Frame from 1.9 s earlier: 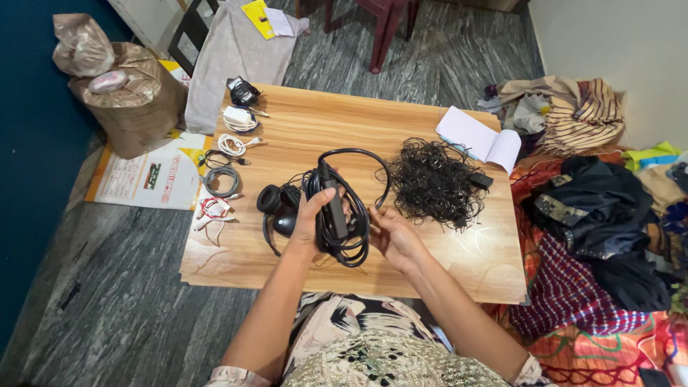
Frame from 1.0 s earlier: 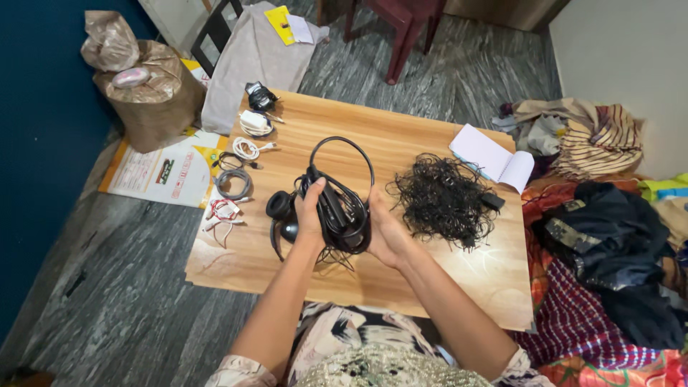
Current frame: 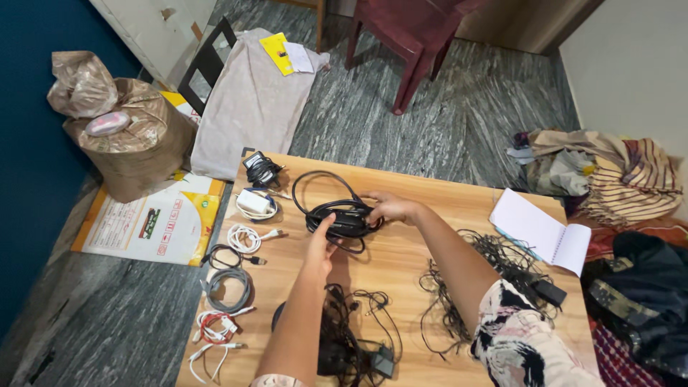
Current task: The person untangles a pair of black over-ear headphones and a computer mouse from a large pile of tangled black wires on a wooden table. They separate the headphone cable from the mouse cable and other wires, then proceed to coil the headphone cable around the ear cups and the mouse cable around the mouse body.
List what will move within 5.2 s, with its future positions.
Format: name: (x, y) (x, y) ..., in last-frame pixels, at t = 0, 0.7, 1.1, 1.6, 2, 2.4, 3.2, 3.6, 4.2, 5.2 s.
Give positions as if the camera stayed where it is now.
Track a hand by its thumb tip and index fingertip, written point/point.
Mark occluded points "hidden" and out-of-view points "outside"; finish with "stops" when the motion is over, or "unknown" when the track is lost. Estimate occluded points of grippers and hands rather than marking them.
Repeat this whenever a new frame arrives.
black laptop charger with thick coiled cable: (342, 219) (341, 212) (317, 194) (337, 114) stops
small black power adapter with thin cord: (383, 363) (383, 363) (383, 363) (383, 363) (383, 363) (383, 363) (389, 227) (426, 213) (443, 176) (589, 166)
black wired computer mouse: (292, 229) (292, 229) (292, 229) (292, 229) (292, 229) (292, 229) (312, 222) (310, 225) (316, 220) (316, 220)
left hand: (333, 216)/(332, 218) (337, 230)/(310, 219) (316, 216)/(275, 205) (294, 220)/(253, 221) (331, 244)/(327, 225) (281, 235)/(268, 222) (329, 235)/(331, 232) (327, 229)/(326, 226) (348, 213)/(355, 206) (369, 237)/(369, 232)
right hand: (368, 221)/(355, 196) (363, 236)/(369, 191) (346, 212)/(338, 169) (327, 234)/(332, 202) (333, 227)/(324, 204) (367, 232)/(358, 209) (359, 241)/(367, 221) (370, 219)/(380, 219) (432, 164)/(415, 163) (381, 180)/(376, 186)

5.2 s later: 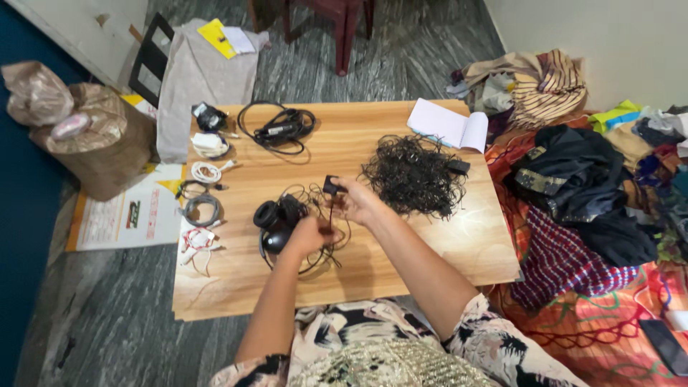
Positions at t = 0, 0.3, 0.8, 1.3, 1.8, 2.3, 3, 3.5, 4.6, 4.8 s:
small black power adapter with thin cord: (333, 186) (333, 183) (326, 197) (320, 210) (336, 219) (346, 222) (346, 221) (340, 222) (347, 225) (347, 225)
left hand: (336, 240)/(336, 235) (332, 235)/(328, 234) (314, 200)/(318, 212) (314, 213)/(309, 212) (325, 250)/(316, 252) (315, 252)/(311, 251) (301, 251)/(299, 244) (297, 244)/(299, 236) (322, 232)/(325, 226) (317, 233)/(319, 226)
right hand: (335, 182)/(332, 188) (329, 188)/(332, 194) (328, 208)/(325, 206) (343, 185)/(338, 187) (362, 210)/(357, 206) (366, 231)/(364, 227) (332, 247)/(335, 250) (337, 242)/(336, 242) (324, 255)/(325, 250) (330, 252)/(326, 250)

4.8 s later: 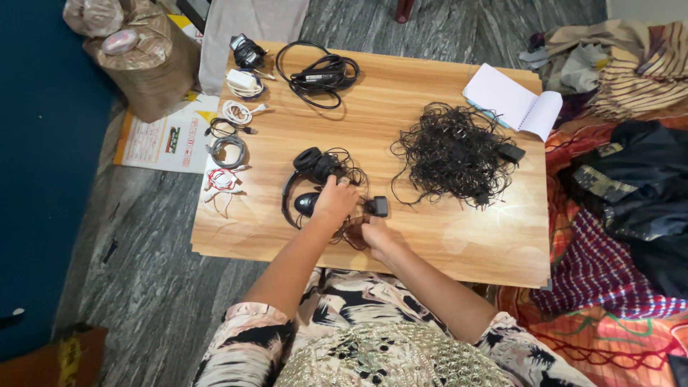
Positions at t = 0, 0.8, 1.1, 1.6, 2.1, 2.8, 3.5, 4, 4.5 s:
small black power adapter with thin cord: (377, 205) (377, 205) (377, 205) (363, 217) (349, 228) (343, 238) (345, 239) (345, 249) (345, 255)
left hand: (346, 205)/(349, 198) (342, 224)/(343, 217) (344, 223)/(345, 222) (348, 228)/(347, 222) (342, 210)/(337, 217) (340, 209)/(339, 222) (340, 209)/(339, 224) (349, 241)/(339, 233) (338, 244)/(335, 238)
right hand: (356, 226)/(352, 223) (360, 229)/(354, 221) (360, 211)/(352, 212) (372, 178)/(366, 182) (363, 196)/(358, 189) (358, 236)/(358, 226) (364, 226)/(366, 215) (357, 236)/(365, 225) (358, 243)/(355, 238)

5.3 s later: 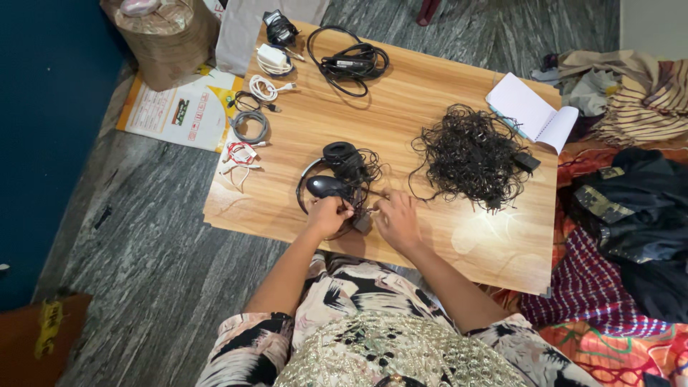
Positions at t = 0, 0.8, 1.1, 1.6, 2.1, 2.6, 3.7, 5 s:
small black power adapter with thin cord: (362, 223) (358, 217) (353, 214) (360, 184) (356, 170) (389, 166) (511, 157) hidden
left hand: (352, 214)/(349, 214) (356, 193)/(354, 187) (355, 191)/(349, 175) (365, 193)/(355, 184) (361, 177)/(345, 175) (387, 172)/(378, 164) (372, 193)/(368, 194) (378, 192)/(389, 181)
right hand: (379, 216)/(378, 209) (360, 224)/(365, 224) (363, 213)/(363, 217) (368, 194)/(363, 195) (373, 205)/(368, 203) (381, 189)/(390, 160) (497, 148)/(491, 159) (376, 200)/(375, 199)

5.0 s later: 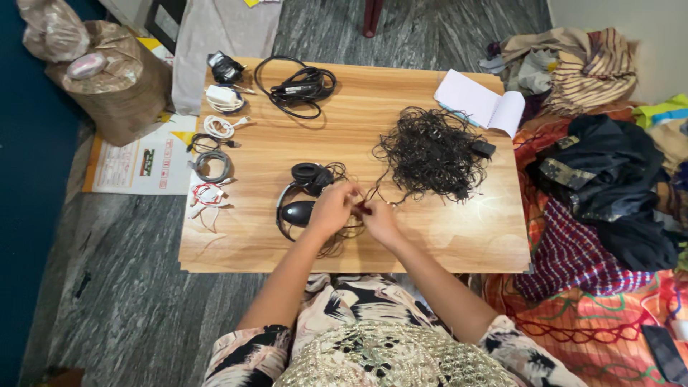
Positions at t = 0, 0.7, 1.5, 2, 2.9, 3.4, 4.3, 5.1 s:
small black power adapter with thin cord: hidden (387, 211) (370, 198) (371, 197) (373, 195) (368, 197) (356, 202) (339, 192)
black over-ear headphones: (305, 186) (322, 180) (325, 173) (323, 176) (316, 182) stops
left hand: (351, 201)/(359, 189) (350, 204)/(349, 193) (334, 186)/(335, 183) (334, 192)/(334, 186) (329, 191)/(326, 198) (325, 188)/(323, 195) (325, 191)/(328, 200) (344, 200)/(340, 206)
right hand: (352, 210)/(352, 208) (375, 181)/(375, 180) (371, 188)/(369, 184) (356, 191)/(356, 193) (346, 210)/(350, 213) (340, 219)/(346, 214) (358, 241)/(348, 239) (355, 216)/(350, 212)

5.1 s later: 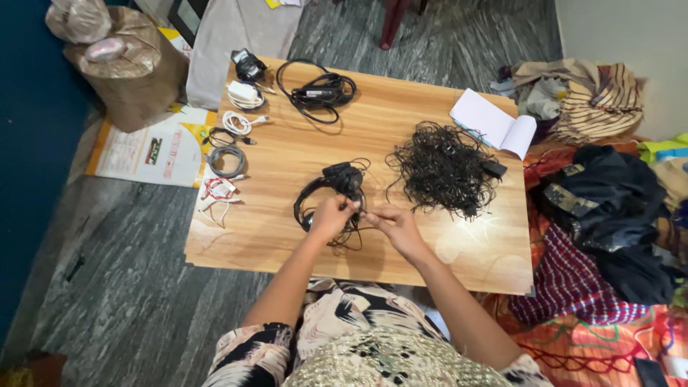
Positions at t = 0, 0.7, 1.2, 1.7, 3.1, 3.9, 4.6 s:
small black power adapter with thin cord: (355, 197) (364, 202) (367, 199) (363, 222) (357, 232) (361, 234) (414, 197)
left hand: (358, 205)/(353, 210) (357, 203)/(355, 206) (359, 208)/(358, 208) (367, 203)/(360, 201) (361, 207)/(358, 203) (369, 229)/(366, 220) (347, 209)/(347, 185)
right hand: (370, 221)/(365, 217) (366, 243)/(364, 251) (362, 216)/(363, 221) (374, 234)/(371, 231) (369, 227)/(372, 236) (370, 227)/(367, 224) (430, 198)/(424, 203)

